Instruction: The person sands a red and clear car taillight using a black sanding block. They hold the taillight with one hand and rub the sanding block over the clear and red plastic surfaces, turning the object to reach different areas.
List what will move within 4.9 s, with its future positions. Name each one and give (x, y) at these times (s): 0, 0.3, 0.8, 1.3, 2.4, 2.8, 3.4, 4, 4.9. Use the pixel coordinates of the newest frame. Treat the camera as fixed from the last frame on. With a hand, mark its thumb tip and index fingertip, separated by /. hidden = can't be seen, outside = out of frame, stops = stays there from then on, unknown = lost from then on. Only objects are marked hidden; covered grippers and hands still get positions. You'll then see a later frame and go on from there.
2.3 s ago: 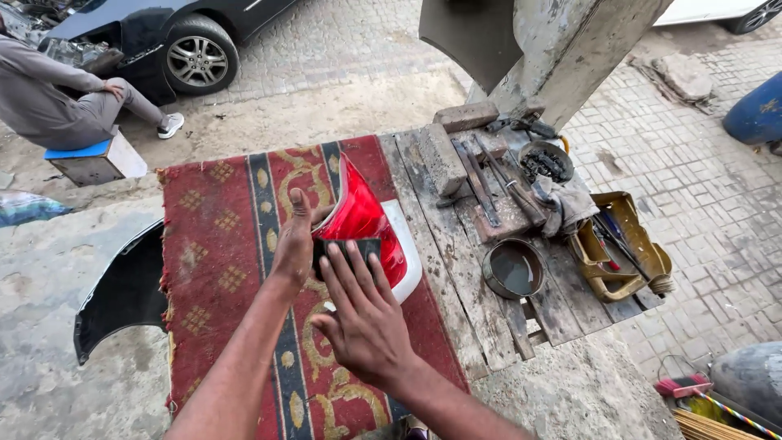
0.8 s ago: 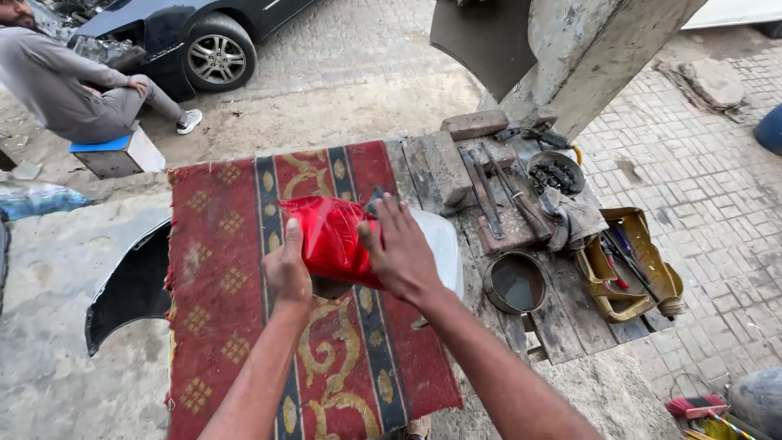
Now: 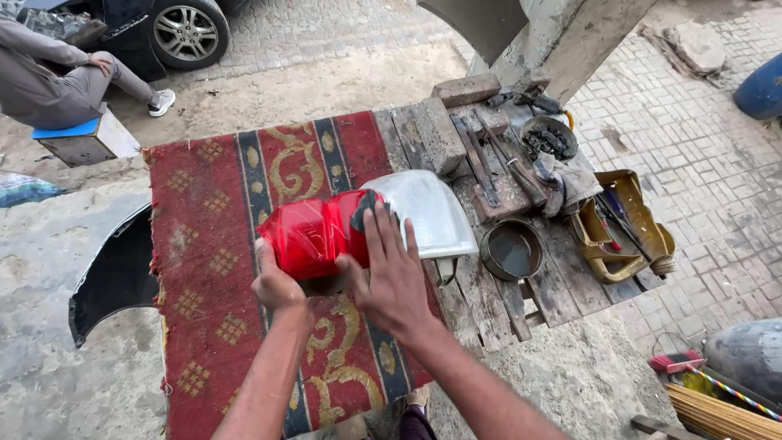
red and clear car taillight: (360, 229) (360, 222) (364, 222) (366, 225) (365, 208) (368, 210) (369, 216) (361, 222) (372, 217)
black sanding pad: (368, 213) (358, 195) (360, 246) (370, 195) (407, 176) (414, 187) (432, 194) (380, 210) (409, 229)
left hand: (261, 229)/(288, 246) (261, 227)/(288, 248) (267, 219)/(293, 242) (277, 214)/(308, 232) (265, 198)/(297, 219) (266, 199)/(284, 226) (278, 189)/(313, 220) (285, 197)/(305, 242) (292, 187)/(320, 234)
right hand: (335, 260)/(364, 211) (323, 234)/(355, 191) (317, 320)/(338, 252) (340, 226)/(354, 195) (380, 204)/(395, 177) (383, 216)/(407, 186) (415, 211)/(429, 187) (374, 233)/(367, 189) (406, 263)/(399, 232)

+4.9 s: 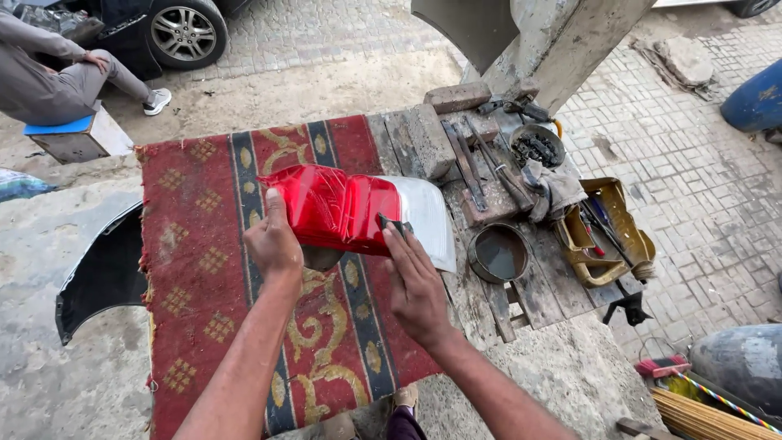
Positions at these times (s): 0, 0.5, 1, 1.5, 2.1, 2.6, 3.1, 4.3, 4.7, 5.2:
red and clear car taillight: (358, 218) (371, 202) (401, 174) (386, 170) (395, 194) (394, 172) (396, 165) (407, 170) (404, 171) (388, 146)
black sanding pad: (393, 230) (421, 186) (436, 147) (444, 95) (382, 92) (397, 105) (402, 143) (420, 170) (417, 177) (409, 162)
left hand: (279, 187)/(306, 233) (301, 119)/(290, 156) (364, 71)/(342, 129) (317, 131)/(321, 136) (351, 120)/(364, 132) (354, 111)/(363, 121) (356, 114)/(365, 126) (365, 124)/(374, 139) (366, 127)/(376, 143) (330, 127)/(341, 133)
right hand: (390, 263)/(384, 232) (430, 200)/(433, 170) (445, 157)/(443, 126) (454, 101)/(445, 90) (357, 135)/(376, 77) (372, 150)/(388, 91) (377, 191)/(395, 135) (390, 217)/(409, 166) (388, 230)/(407, 177) (385, 202)/(406, 155)

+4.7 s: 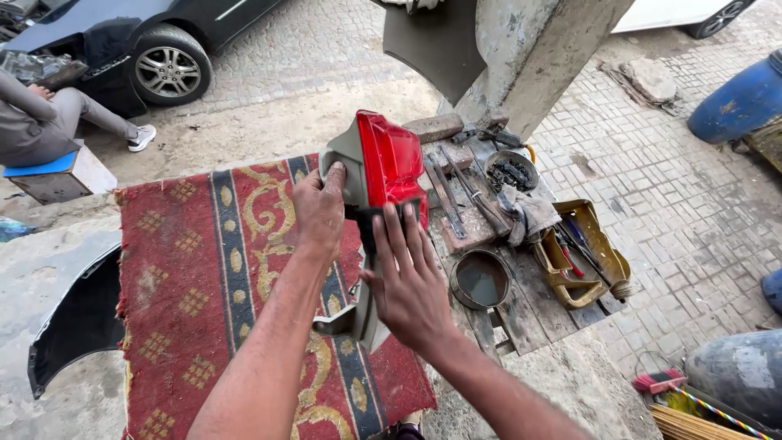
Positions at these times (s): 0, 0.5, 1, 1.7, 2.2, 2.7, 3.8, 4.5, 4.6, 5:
red and clear car taillight: (376, 208) (360, 184) (336, 174) (353, 168) (349, 172) (345, 176) (350, 176) (361, 170) (365, 168) (358, 166)
black sanding pad: (384, 219) (377, 203) (356, 197) (389, 171) (432, 209) (393, 189) (410, 201) (417, 196) (404, 186) (413, 194)
left hand: (337, 168)/(347, 183) (302, 169)/(314, 174) (274, 163)/(289, 168) (337, 160)/(339, 165) (320, 167)/(320, 171) (322, 178)/(323, 181) (323, 180)/(321, 180) (346, 174)/(343, 174) (347, 173)/(345, 173) (341, 168)/(341, 171)
right hand: (358, 272)/(374, 219) (355, 243)/(373, 196) (352, 232)/(360, 188) (392, 189)/(401, 154) (445, 208)/(448, 196) (406, 184)/(408, 175) (423, 199)/(429, 190) (431, 195)/(437, 189) (418, 182)/(422, 176) (425, 193)/(431, 184)

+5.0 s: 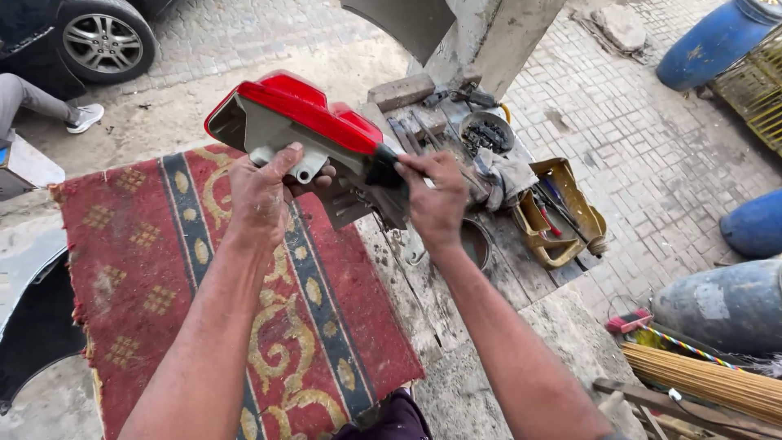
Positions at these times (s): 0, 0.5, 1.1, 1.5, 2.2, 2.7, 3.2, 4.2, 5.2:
red and clear car taillight: (320, 141) (313, 143) (305, 141) (304, 146) (305, 149) (312, 146) (305, 153) (329, 248) (332, 253)
black sanding pad: (385, 167) (415, 196) (388, 177) (396, 184) (298, 135) (290, 135) (358, 183) (351, 168) (336, 155)
left hand: (301, 144)/(302, 147) (293, 146)/(291, 150) (269, 145)/(268, 152) (260, 146)/(261, 153) (310, 160)/(308, 162) (313, 163)/(311, 170) (283, 165)/(285, 168) (301, 159)/(300, 175) (297, 149)/(303, 165)
right hand: (399, 166)/(404, 156) (423, 191)/(431, 183) (397, 174)/(404, 164) (403, 181)/(413, 169) (309, 129)/(315, 112) (306, 128)/(306, 116) (373, 181)/(376, 170) (362, 154)/(347, 137) (322, 203)/(322, 139)

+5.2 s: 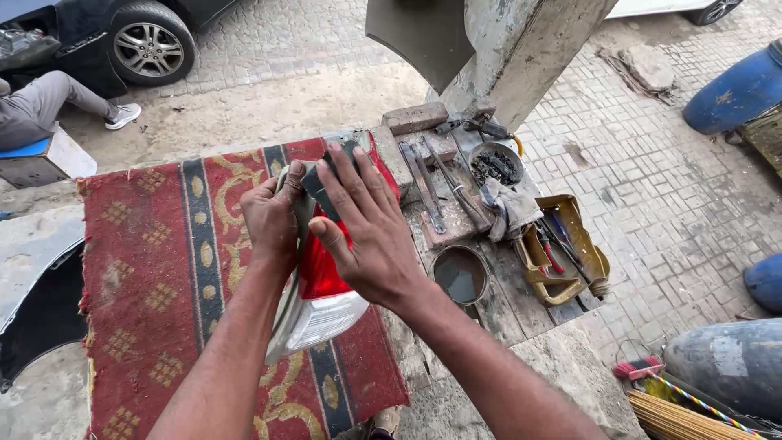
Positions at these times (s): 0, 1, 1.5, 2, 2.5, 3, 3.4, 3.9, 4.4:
red and clear car taillight: (324, 269) (330, 251) (328, 251) (336, 243) (357, 227) (347, 243) (321, 243) (320, 246) (328, 246)
black sanding pad: (328, 180) (359, 159) (335, 191) (354, 150) (391, 173) (453, 272) (450, 282) (455, 278) (461, 274)
left hand: (300, 166)/(306, 182) (297, 175)/(302, 196) (299, 164)/(304, 186) (288, 162)/(298, 187) (296, 154)/(309, 189) (290, 177)/(296, 203) (248, 185)/(262, 215) (245, 194)/(259, 222) (255, 186)/(266, 209)
right hand: (309, 224)/(317, 164) (368, 180)/(367, 150) (331, 226)/(329, 181) (351, 168)/(362, 130) (381, 188)/(394, 163) (464, 278)/(459, 265) (461, 287)/(452, 277) (461, 281)/(471, 272) (471, 272)/(472, 263)

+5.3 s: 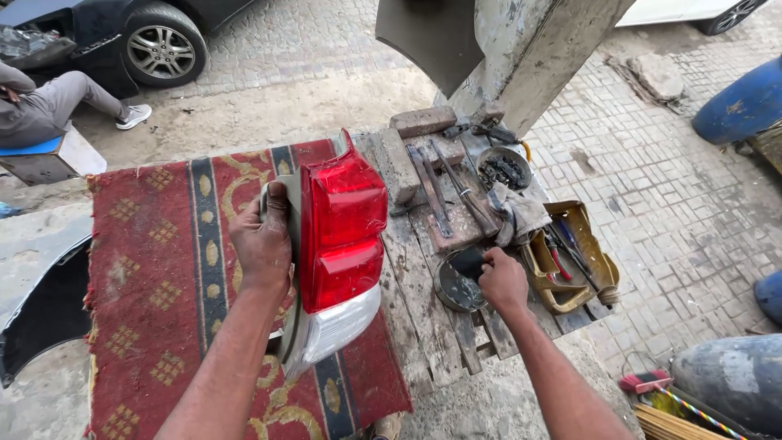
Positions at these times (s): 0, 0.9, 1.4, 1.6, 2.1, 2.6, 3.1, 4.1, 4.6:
red and clear car taillight: (338, 251) (330, 250) (324, 235) (319, 227) (324, 242) (332, 233) (306, 261) (307, 255) (296, 258)
black sanding pad: (468, 262) (438, 211) (336, 202) (336, 210) (331, 211) (325, 213) (320, 214) (316, 181) (328, 232)
left hand: (283, 185)/(292, 205) (277, 176)/(288, 195) (263, 157)/(281, 191) (249, 159)/(265, 190) (249, 176)/(262, 204) (263, 201)/(291, 229) (250, 224)/(278, 232) (279, 236)/(270, 227) (246, 234)/(245, 245)
right hand: (488, 266)/(483, 260) (435, 196)/(435, 193) (302, 266)/(327, 203) (319, 252)/(332, 203) (372, 195)/(354, 197) (365, 206)/(357, 184) (313, 247)/(324, 208) (322, 174)/(305, 169) (325, 241)/(329, 228)

